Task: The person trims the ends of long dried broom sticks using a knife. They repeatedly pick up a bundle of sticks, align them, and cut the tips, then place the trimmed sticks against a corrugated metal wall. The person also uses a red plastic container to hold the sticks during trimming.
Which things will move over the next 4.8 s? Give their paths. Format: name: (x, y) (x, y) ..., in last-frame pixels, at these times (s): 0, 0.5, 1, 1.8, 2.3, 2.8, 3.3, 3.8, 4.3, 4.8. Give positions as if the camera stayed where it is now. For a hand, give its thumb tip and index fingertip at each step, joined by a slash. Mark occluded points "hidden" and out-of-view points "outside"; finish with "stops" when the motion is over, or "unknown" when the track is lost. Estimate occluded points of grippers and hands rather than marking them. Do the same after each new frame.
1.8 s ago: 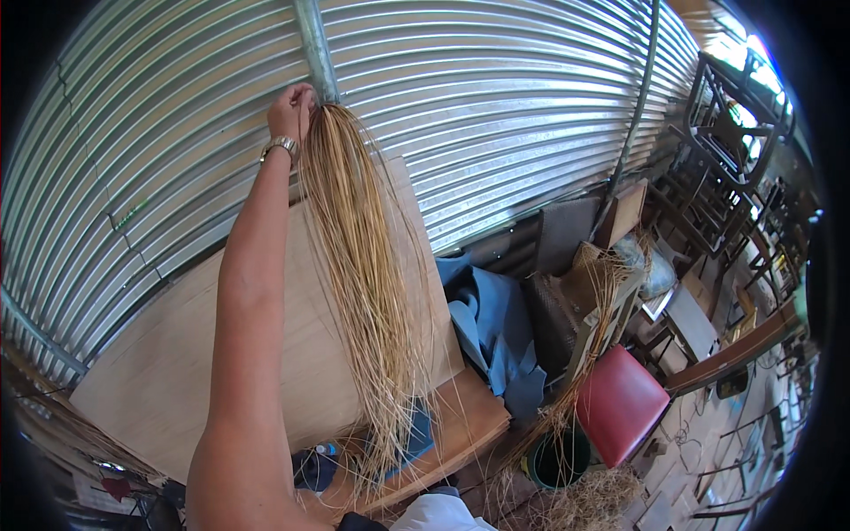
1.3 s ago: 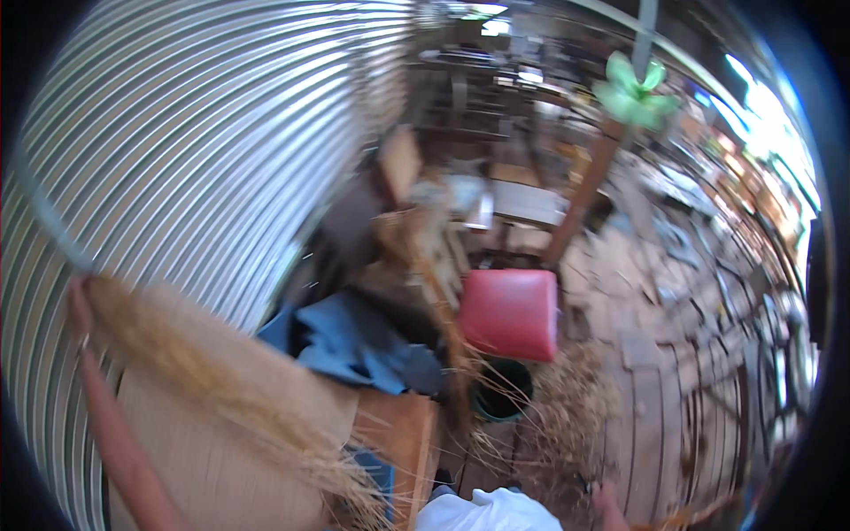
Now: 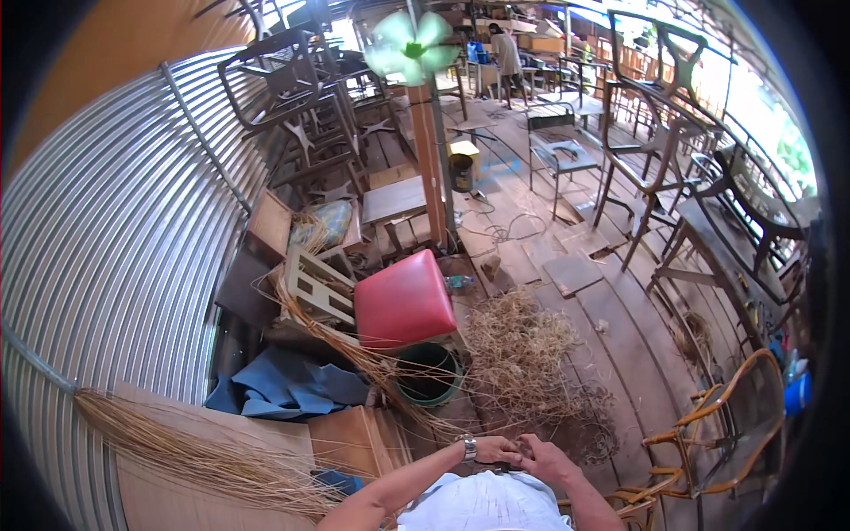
dark-bladed knife: (511, 459) (533, 466) (519, 452) hidden hidden (501, 429) (502, 426) (503, 425) (499, 419) (500, 415)
single thin dried strand: hidden hidden (536, 419) (509, 419) (512, 408) (505, 393) (488, 409) (498, 412) (494, 409) (507, 421)
left hand: (520, 457)/(515, 465) (534, 469)/(542, 461) (523, 437)/(529, 434) (490, 398)/(485, 397) (502, 397)/(496, 394) (510, 394)/(510, 390) (483, 405)/(483, 406) (498, 414)/(501, 418) (493, 421)/(499, 419) (501, 422)/(493, 435)
right hand: (515, 461)/(523, 438) (542, 466)/(542, 458) (528, 447)/(525, 448) (521, 434)/(522, 436) (506, 416)/(506, 421) (508, 435)/(511, 447) (506, 439)/(510, 447) (492, 440)/(505, 427) (495, 431)/(511, 414) (498, 430)/(513, 427)

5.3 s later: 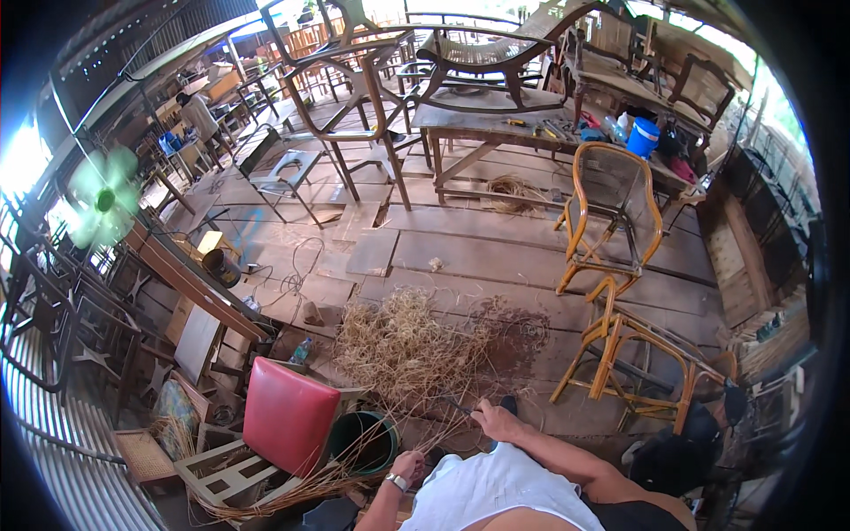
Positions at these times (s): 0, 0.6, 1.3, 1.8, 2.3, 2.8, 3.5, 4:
dark-bladed knife: (460, 408) (469, 416) (497, 388) (565, 291) (565, 355) (538, 347) (491, 334) (497, 342)
single thin dried strand: (442, 434) (448, 433) (488, 414) hidden hidden hidden hidden hidden
left hand: (420, 455)/(421, 456) (433, 447)/(434, 449) (529, 434)/(524, 422) (659, 455)/(663, 443) (728, 479)/(758, 425) (709, 503)/(742, 451) (519, 523)/(566, 489) outside
right hand: (474, 415)/(481, 410) (483, 412)/(491, 416) (508, 387)/(516, 388) (579, 297)/(586, 302) (578, 358)/(584, 363) (578, 355)/(585, 361) (514, 339)/(521, 344) (519, 346)/(526, 349)

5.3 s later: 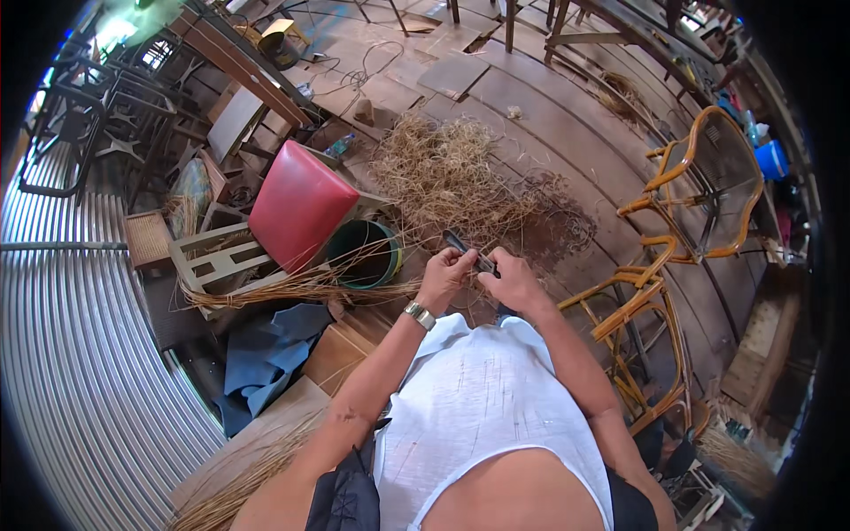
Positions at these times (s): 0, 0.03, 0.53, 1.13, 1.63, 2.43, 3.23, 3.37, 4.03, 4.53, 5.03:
dark-bladed knife: (471, 255) (472, 255) (472, 267) (464, 285) (462, 284) (489, 251) (472, 270) (468, 272) (490, 295) (482, 313) (591, 319)
left hand: (473, 251)/(471, 258) (474, 253)/(471, 260) (480, 278)/(476, 273) (463, 291)/(460, 284) (470, 293)/(466, 289) (435, 286)/(455, 281) (451, 295)/(447, 288) (452, 293)/(448, 287) (492, 305)/(484, 279) (481, 328)/(465, 298) (236, 292)/(243, 304)
right hand: (485, 275)/(494, 266) (486, 275)/(494, 268) (489, 270)/(494, 286) (474, 303)/(477, 296) (477, 306)/(480, 297) (500, 261)/(506, 274) (490, 277)/(490, 287) (487, 277)/(487, 287) (488, 285)/(492, 292) (489, 314)/(497, 320) (598, 319)/(605, 327)

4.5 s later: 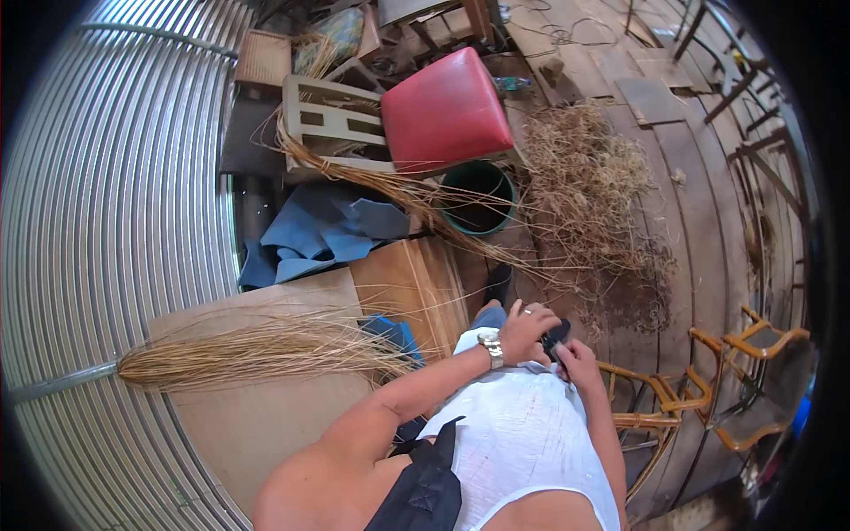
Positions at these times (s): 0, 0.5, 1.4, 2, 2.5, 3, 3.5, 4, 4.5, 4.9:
dark-bladed knife: (555, 341) (618, 409) (511, 328) (616, 220) (618, 296) (584, 309) (574, 285) (574, 275) (591, 288) (605, 246)
long tied bundle of dried sticks: (325, 167) (325, 167) (363, 176) (307, 180) (315, 144) (348, 152) (370, 114) (344, 142) (338, 212) (345, 192)
left hand: (550, 359)/(557, 324) (337, 159)/(334, 173) (431, 198)/(438, 205) (282, 171)/(289, 172) (309, 137)/(324, 134) (332, 149)/(359, 134) (351, 109)/(370, 95) (315, 143)/(333, 126) (335, 197)/(339, 200) (377, 190)/(402, 185)
right hand: (560, 348)/(561, 357) (623, 413)/(622, 424) (524, 338)/(531, 343) (623, 227)/(620, 229) (625, 302)/(619, 313) (591, 320)/(588, 329) (584, 299)/(582, 311) (585, 287)/(586, 296) (599, 298)/(600, 308) (617, 259)/(616, 271)

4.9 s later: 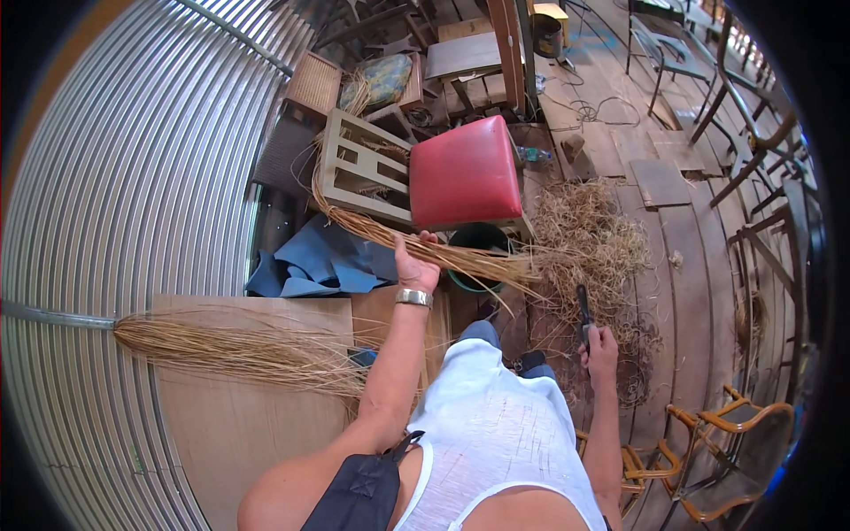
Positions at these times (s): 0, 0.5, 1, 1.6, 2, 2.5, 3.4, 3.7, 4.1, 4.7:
dark-bladed knife: (584, 315) (503, 239) (485, 264) (447, 243) (465, 232) (508, 306) (535, 349) (545, 346) (544, 342) (555, 339)
long tied bundle of dried sticks: (365, 230) (349, 213) (344, 218) (309, 131) (284, 160) (311, 164) (330, 117) outside (311, 123) (309, 187)
left hand: (392, 233)/(414, 234) (439, 239)/(450, 239) (335, 267)/(379, 247) (297, 105)/(301, 115) (264, 151)/(275, 151) (286, 164)/(288, 158) (341, 106)/(348, 108) outside/(305, 2) (293, 113)/(302, 116) (305, 177)/(307, 183)
right hand: (593, 327)/(591, 338) (516, 245)/(521, 258) (497, 265)/(508, 276) (462, 249)/(468, 257) (482, 241)/(485, 253) (519, 310)/(522, 321) (542, 356)/(540, 366) (553, 352)/(551, 363) (549, 347)/(547, 357) (561, 343)/(559, 354)

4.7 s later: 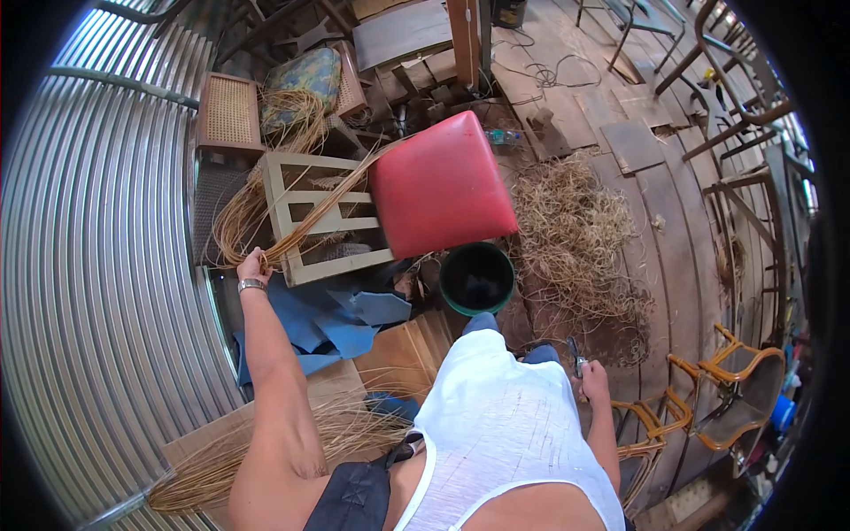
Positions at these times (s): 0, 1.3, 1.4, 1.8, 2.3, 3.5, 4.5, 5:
dark-bladed knife: (578, 360) (631, 260) (646, 296) (580, 424) hidden (623, 374) (630, 350) (636, 329)
long tied bundle of dried sticks: (266, 256) (310, 275) (324, 248) (299, 220) (356, 232) (414, 211) (427, 210) (430, 205)
left hand: (257, 245)/(261, 251) (302, 261)/(307, 260) (316, 233)/(325, 231) (278, 201)/(302, 219) (340, 225)/(358, 241) (510, 176)/(505, 176) (500, 187)/(495, 184) (505, 180)/(501, 181)
right hand: (585, 364)/(584, 373) (634, 268)/(628, 273) (649, 302)/(642, 310) (584, 429)/(580, 436) (586, 389)/(585, 397) (630, 380)/(629, 388) (637, 357)/(637, 363) (643, 334)/(643, 342)

